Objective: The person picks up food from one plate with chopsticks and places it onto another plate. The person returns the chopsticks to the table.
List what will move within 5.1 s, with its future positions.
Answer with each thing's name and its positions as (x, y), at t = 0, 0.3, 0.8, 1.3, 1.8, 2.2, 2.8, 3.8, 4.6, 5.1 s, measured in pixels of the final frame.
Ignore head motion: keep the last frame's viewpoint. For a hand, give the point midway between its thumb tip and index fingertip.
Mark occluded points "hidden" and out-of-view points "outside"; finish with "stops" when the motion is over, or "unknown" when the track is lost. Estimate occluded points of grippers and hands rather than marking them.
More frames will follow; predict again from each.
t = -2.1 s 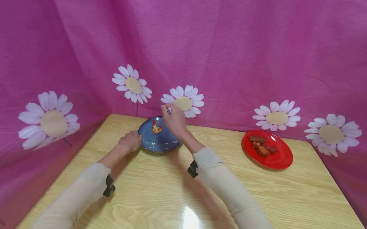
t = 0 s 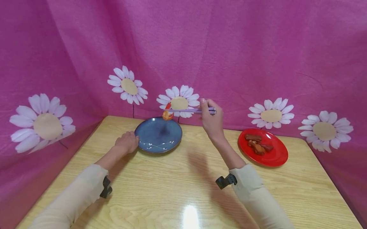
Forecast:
orange shrimp with red tail: (167, 114) (172, 111) (181, 109) (195, 112) (208, 113) (218, 113) (233, 117) (249, 123) (261, 132) (264, 136)
pair of purple chopsticks: (190, 111) (196, 108) (208, 108) (221, 111) (235, 113) (246, 115) (262, 118) (281, 126) (290, 134) (291, 136)
right hand: (202, 105) (209, 103) (220, 102) (235, 106) (249, 108) (258, 110) (274, 114) (293, 120) (300, 128) (302, 131)

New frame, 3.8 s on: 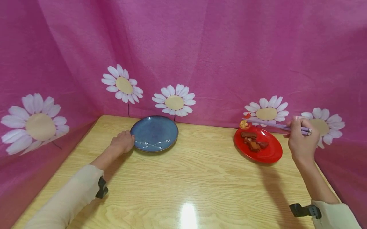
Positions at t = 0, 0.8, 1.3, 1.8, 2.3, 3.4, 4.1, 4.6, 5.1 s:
orange shrimp with red tail: (245, 123) (257, 132) (260, 136) stops
pair of purple chopsticks: (277, 126) (285, 133) (286, 135) (287, 137) (283, 138) (262, 135) (230, 140) (224, 140) (220, 140)
right hand: (288, 120) (295, 127) (297, 130) (297, 131) (293, 131) (270, 128) (236, 134) (229, 134) (224, 137)

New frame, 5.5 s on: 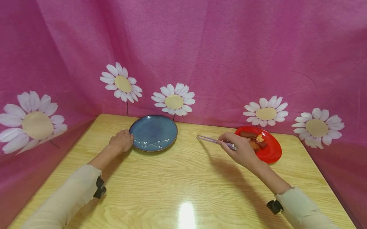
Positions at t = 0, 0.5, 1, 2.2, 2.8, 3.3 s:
pair of purple chopsticks: (217, 141) (215, 145) (219, 150) (212, 157) stops
right hand: (220, 142) (218, 150) (223, 159) (217, 170) (217, 168) (217, 167)

